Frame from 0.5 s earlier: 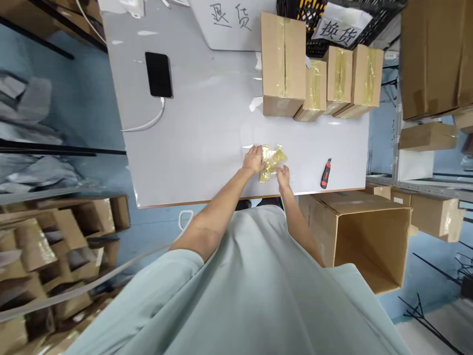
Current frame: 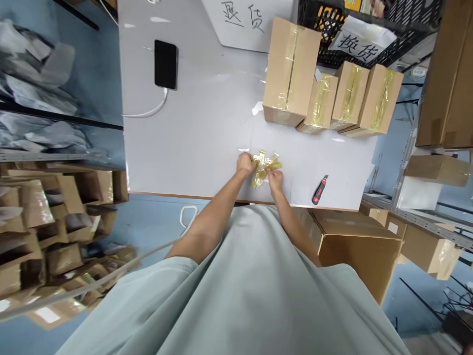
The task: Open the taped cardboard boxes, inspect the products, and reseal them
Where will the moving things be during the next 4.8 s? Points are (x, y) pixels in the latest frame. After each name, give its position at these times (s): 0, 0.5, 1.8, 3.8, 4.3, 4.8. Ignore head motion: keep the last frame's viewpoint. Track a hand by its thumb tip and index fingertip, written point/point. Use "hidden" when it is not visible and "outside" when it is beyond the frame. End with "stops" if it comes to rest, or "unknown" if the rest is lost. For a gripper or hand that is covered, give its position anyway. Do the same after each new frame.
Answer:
crumpled yellow tape: (265, 167) (269, 171) (176, 226) hidden hidden hidden
left hand: (258, 161)/(254, 158) (263, 177)/(261, 178) (200, 216)/(194, 192) outside outside outside
right hand: (266, 165)/(267, 170) (269, 167)/(270, 167) (199, 220)/(203, 194) unknown

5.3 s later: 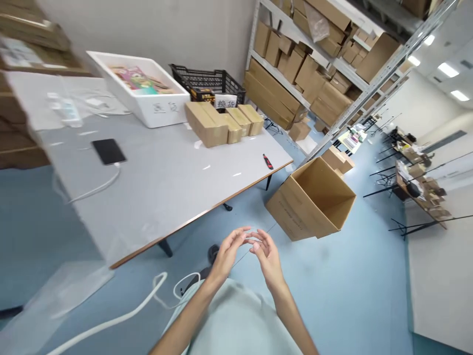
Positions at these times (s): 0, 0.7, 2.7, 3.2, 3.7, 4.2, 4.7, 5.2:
long taped cardboard box with white label: (252, 119) (252, 119) (214, 185) (213, 174) (213, 175) (211, 167) (212, 174) (210, 175)
left hand: (248, 231)/(249, 234) (247, 134)/(247, 139) (212, 195)/(191, 194) (193, 180)/(190, 180) (207, 180)/(199, 185) (199, 172)/(189, 172) (199, 188)/(194, 186) (201, 184)/(195, 184)
right hand: (254, 244)/(256, 230) (256, 139)/(259, 140) (232, 180)/(235, 168) (229, 159)/(228, 166) (231, 166)/(233, 171) (229, 155)/(229, 156) (235, 163)/(234, 163) (231, 166)/(229, 167)

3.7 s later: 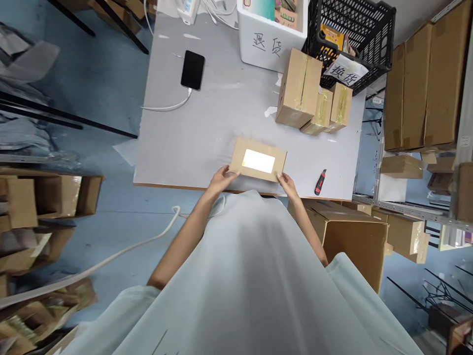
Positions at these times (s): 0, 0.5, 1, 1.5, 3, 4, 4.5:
long taped cardboard box with white label: (258, 160) (260, 156) (258, 159) (256, 157) (250, 158) (273, 160) (268, 161)
left hand: (242, 171)/(235, 165) (237, 163)/(232, 153) (230, 173)/(230, 163) (236, 168)/(234, 162) (234, 166)/(227, 151) (258, 166)/(257, 159) (258, 168)/(259, 163)
right hand: (277, 172)/(278, 171) (281, 166)/(285, 159) (283, 172)/(286, 165) (277, 171)/(277, 165) (269, 167)/(274, 161) (293, 167)/(291, 157) (290, 165)/(294, 158)

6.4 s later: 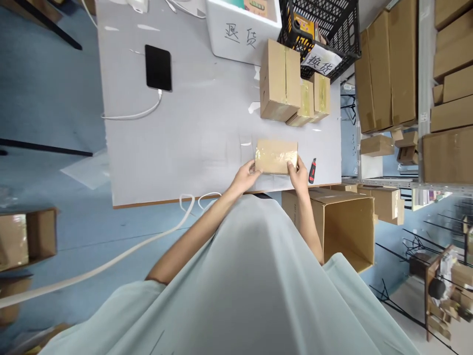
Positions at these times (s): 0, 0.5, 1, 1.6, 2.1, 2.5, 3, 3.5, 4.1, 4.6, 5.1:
long taped cardboard box with white label: (276, 157) (237, 157) (201, 153) (247, 153) (248, 153) (248, 153) (252, 155) (241, 155) stops
red and black utility knife: (313, 172) (313, 172) (313, 172) (313, 172) (313, 172) (313, 172) (309, 165) (268, 148) (225, 153) (221, 154) hidden
large taped cardboard box: (280, 80) (280, 80) (280, 80) (280, 80) (284, 83) (299, 89) (302, 85) stops
small taped cardboard box: (305, 102) (305, 102) (305, 102) (305, 102) (308, 101) (323, 106) stops
narrow taped cardboard box: (321, 97) (321, 97) (321, 97) (321, 97) (324, 97) (339, 103) (339, 98) stops
left hand: (262, 170)/(263, 160) (221, 173)/(217, 162) (168, 153)/(164, 147) (239, 142)/(217, 131) (282, 99)/(269, 93) (291, 109)/(279, 99) (240, 140)/(216, 126) (234, 163)/(217, 138) (232, 166)/(223, 141) stops
right hand: (288, 158)/(290, 152) (254, 160)/(253, 150) (235, 154)/(237, 155) (278, 148)/(278, 144) (303, 114)/(319, 109) (320, 121)/(335, 115) (303, 172)/(306, 166) (266, 150)/(264, 149) (232, 155)/(233, 154) (229, 155)/(233, 154) unknown

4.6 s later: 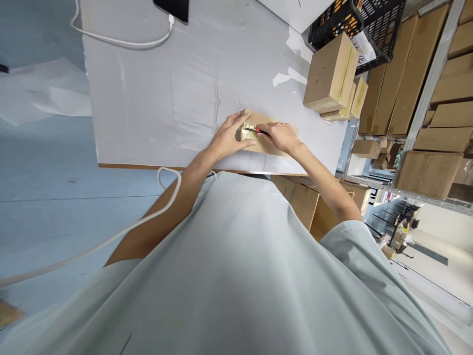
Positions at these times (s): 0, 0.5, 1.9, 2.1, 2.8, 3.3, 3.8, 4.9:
long taped cardboard box with white label: (265, 134) (265, 132) (271, 137) (264, 134) (285, 145) (289, 147) stops
red and black utility knife: (259, 131) hidden (298, 149) (298, 155) (312, 153) (294, 160) (284, 158) (282, 159)
left hand: (257, 145)/(250, 114) (254, 143)/(246, 113) (266, 120)/(242, 112) (253, 112)/(223, 106) (263, 132)/(264, 128) (277, 140)/(276, 132) (276, 139)/(277, 134) (273, 140)/(274, 132)

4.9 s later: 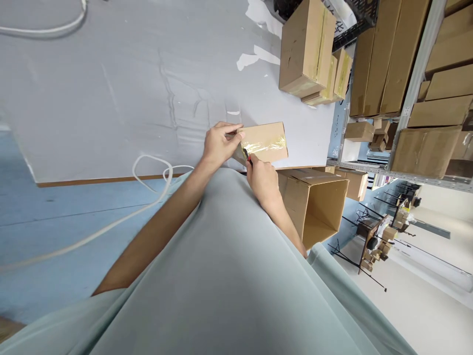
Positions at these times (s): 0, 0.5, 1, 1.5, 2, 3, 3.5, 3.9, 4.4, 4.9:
long taped cardboard box with white label: (262, 143) (261, 142) (262, 143) (260, 142) (256, 139) (259, 141) (259, 141) (260, 143) (259, 143) (237, 145)
red and black utility knife: (248, 157) (245, 150) (245, 152) (279, 157) (285, 149) (285, 146) (283, 147) (284, 152) (290, 160) (265, 150)
left hand: (241, 134)/(243, 124) (245, 132)/(242, 126) (243, 132)/(241, 125) (250, 128)/(247, 117) (275, 140)/(274, 138) (280, 141)/(281, 136) (277, 143)/(279, 140) (277, 145)/(277, 142) (275, 145)/(273, 141) (225, 150)/(213, 136)
right hand: (248, 163)/(246, 161) (245, 154)/(243, 152) (253, 163)/(246, 162) (279, 159)/(275, 156) (285, 148)/(279, 145) (286, 147)/(282, 146) (288, 152)/(282, 152) (286, 157)/(281, 155) (291, 160)/(286, 159) (263, 141)/(261, 149)

